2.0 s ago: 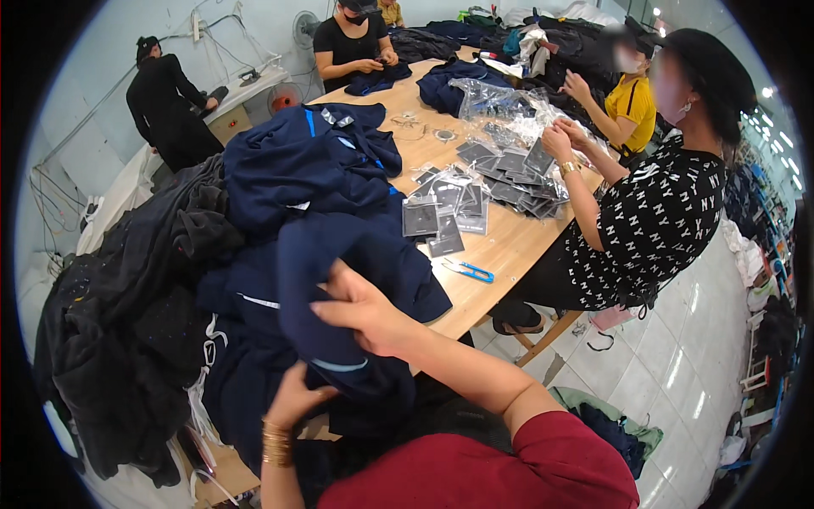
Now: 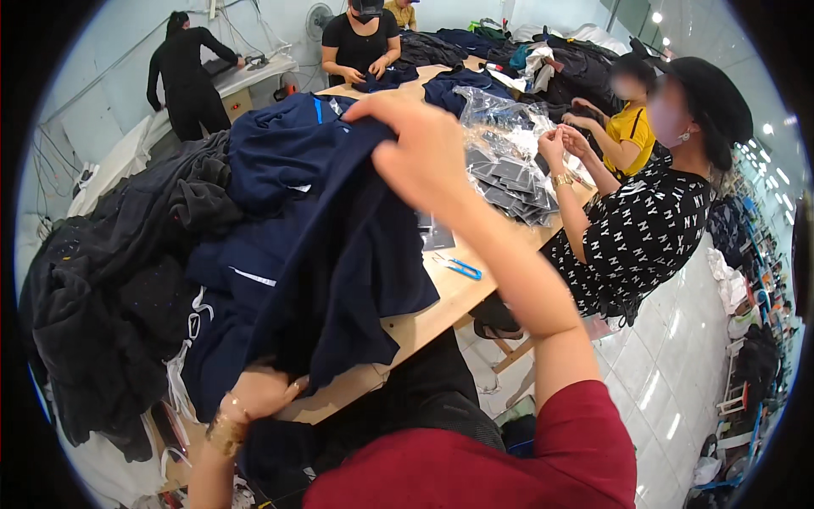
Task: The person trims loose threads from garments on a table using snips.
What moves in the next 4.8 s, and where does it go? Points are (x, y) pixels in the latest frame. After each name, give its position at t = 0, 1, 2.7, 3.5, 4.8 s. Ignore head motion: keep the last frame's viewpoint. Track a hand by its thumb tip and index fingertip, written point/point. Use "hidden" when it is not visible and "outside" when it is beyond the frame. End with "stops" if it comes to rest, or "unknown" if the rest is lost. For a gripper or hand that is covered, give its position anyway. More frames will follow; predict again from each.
navy shorts with blue stripes: (333, 261) (255, 319) (246, 374) (249, 371) (309, 257)
left hand: (298, 371)/(278, 373) (158, 356)/(134, 336) unknown
right hand: (384, 153)/(353, 128) (297, 363)/(266, 327) (401, 248)/(395, 240) (333, 306)/(327, 297) (453, 261)/(458, 246)

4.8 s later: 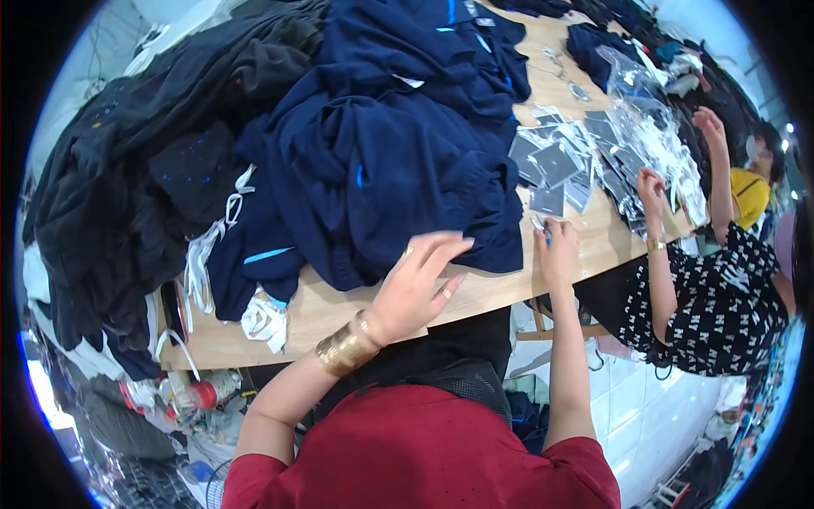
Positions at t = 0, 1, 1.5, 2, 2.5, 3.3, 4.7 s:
navy shorts with blue stripes: (394, 185) (423, 147) (265, 55) outside (360, 142) (374, 172) (376, 181)
blue thread snips: (546, 232) (603, 107) hidden hidden (493, 242) (534, 271) (446, 304)
left hand: (455, 274)/(464, 237) (270, 54)/(310, 10) unknown
right hand: (539, 234)/(551, 221) (587, 104)/(590, 87) unknown

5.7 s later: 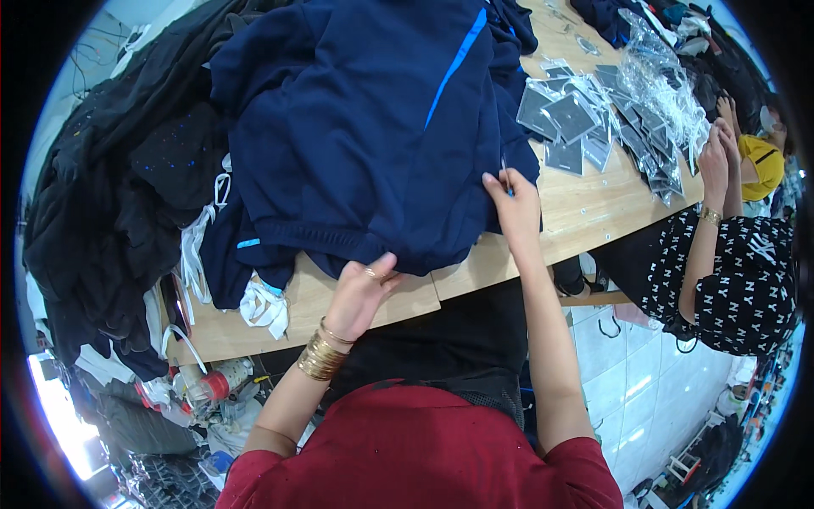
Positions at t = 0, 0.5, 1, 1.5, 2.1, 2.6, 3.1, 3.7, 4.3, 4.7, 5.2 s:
navy shorts with blue stripes: (375, 146) (361, 203) (365, 208) (372, 235) (377, 236) (399, 228) (373, 205) (375, 208) (356, 214) stops
blue thread snips: (507, 183) (539, 236) (534, 247) (608, 251) (623, 249) (616, 251) (551, 241) (549, 240) (493, 292) (461, 300) (466, 301)
left hand: (378, 258)/(393, 247) (224, 282)/(226, 270) (224, 282)/(224, 262) (200, 282)/(202, 259) (196, 280)/(198, 256) (206, 276)/(204, 254) (344, 286)/(341, 279) (416, 260)/(411, 243) (420, 279)/(411, 272) (420, 289)/(412, 280) (421, 293)/(413, 283)
right hand: (485, 178)/(499, 187) (515, 229)/(516, 225) (513, 236)/(520, 239) (598, 225)/(591, 224) (610, 226)/(604, 228) (600, 229)/(594, 229) (532, 235)/(537, 234) (532, 233)/(538, 235) (466, 276)/(466, 263) (443, 286)/(440, 277) (445, 285)/(447, 280)

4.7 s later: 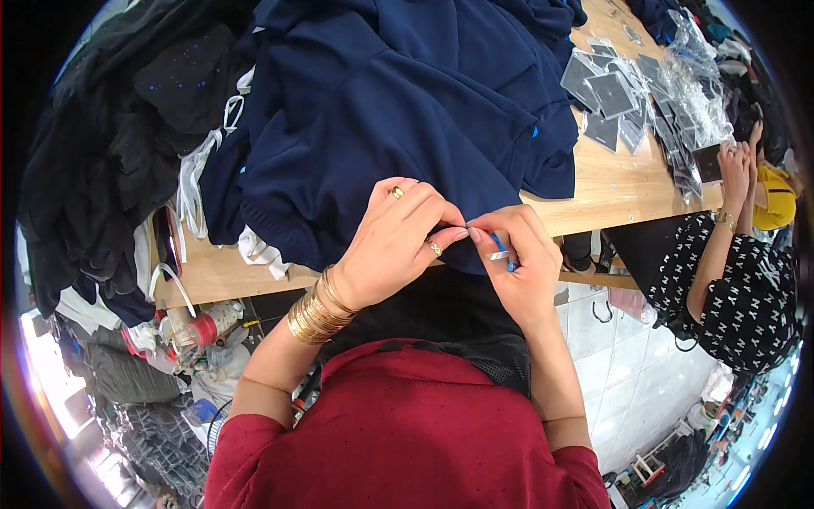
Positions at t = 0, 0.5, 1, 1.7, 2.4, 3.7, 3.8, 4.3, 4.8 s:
navy shorts with blue stripes: (394, 146) (398, 147) (404, 148) (396, 123) (393, 142) (376, 136) stops
blue thread snips: (502, 253) (506, 254) (587, 213) (515, 173) (583, 171) (549, 273) (538, 276) (579, 251) (546, 251)
left hand: (458, 234)/(452, 222) (458, 239)/(452, 226) (412, 252)/(407, 246) (455, 159)/(446, 111) (402, 186)/(416, 184) (483, 211)/(493, 214) (490, 215)/(498, 216) (497, 219)/(493, 223) (493, 234)/(493, 229)
right hand: (483, 235)/(484, 224) (486, 234)/(490, 228) (564, 199)/(566, 189) (479, 168)/(494, 142) (551, 155)/(545, 168) (517, 236)/(529, 214) (513, 241)/(524, 216) (537, 225)/(547, 218) (529, 270)/(549, 228)

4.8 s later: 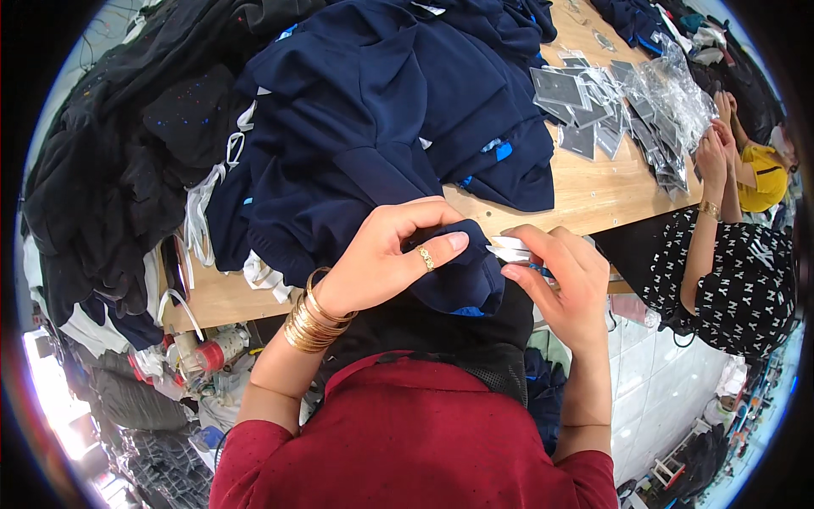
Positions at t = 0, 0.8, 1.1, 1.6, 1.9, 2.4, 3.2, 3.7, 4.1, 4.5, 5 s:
navy shorts with blue stripes: (362, 165) (358, 165) (358, 165) (361, 163) (361, 164) (365, 180) (362, 176) (348, 178) (342, 180) (355, 178) (379, 193)
blue thread snips: (518, 255) (508, 256) (506, 255) (505, 255) (544, 250) (524, 233) (453, 296) (518, 286) (534, 289) (549, 291) (569, 285)
left hand: (464, 242)/(467, 239) (466, 239)/(464, 240) (466, 242)/(464, 241) (464, 243)/(466, 242) (461, 239)/(463, 243) (304, 163)/(316, 156) (431, 241)/(450, 269) (323, 209)/(375, 210) (337, 211)/(385, 221) (361, 222)/(403, 222) (438, 294)/(447, 284)
right hand: (504, 274)/(517, 233) (505, 268)/(514, 242) (504, 268)/(511, 239) (501, 269)/(509, 240) (502, 257)/(523, 202) (497, 228)/(502, 223) (450, 278)/(448, 264) (491, 259)/(490, 249) (512, 257)/(512, 253) (531, 263)/(530, 256) (553, 277)/(550, 262)

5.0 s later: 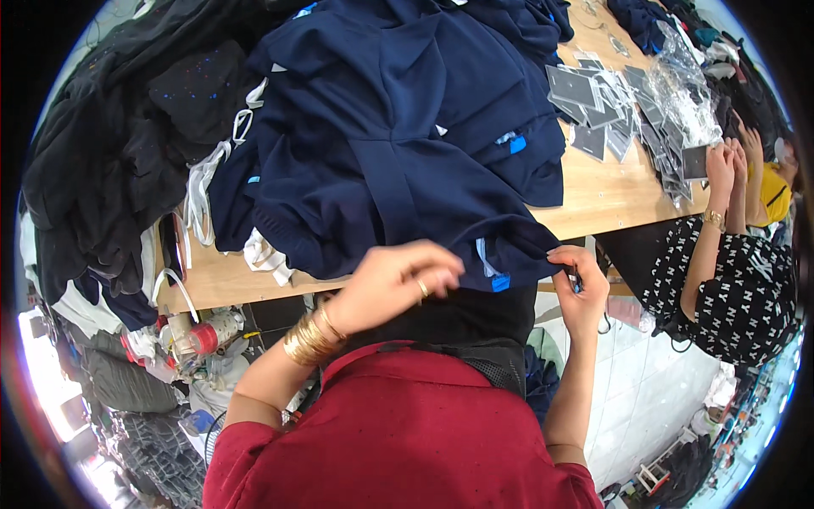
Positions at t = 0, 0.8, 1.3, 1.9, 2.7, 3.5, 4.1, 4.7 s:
navy shorts with blue stripes: (388, 178) (415, 194) (420, 174) (420, 195) (409, 191) (407, 199) (407, 202) (400, 199)
blue thread snips: (575, 280) (580, 323) (495, 131) (540, 243) (532, 273) (514, 258) (502, 254) (540, 237)
left hand: (445, 283)/(455, 273) (390, 119)/(398, 99) (414, 144)/(413, 114) (346, 203)/(355, 193) (447, 213)/(454, 251) (457, 235)/(462, 240) (468, 239)/(464, 250) (439, 265)/(430, 265)
right hand: (559, 272)/(557, 256) (575, 327)/(576, 316) (488, 136)/(491, 106) (523, 233)/(521, 224) (509, 253)/(512, 245) (489, 269)/(513, 228) (488, 264)/(502, 233) (511, 237)/(532, 205)

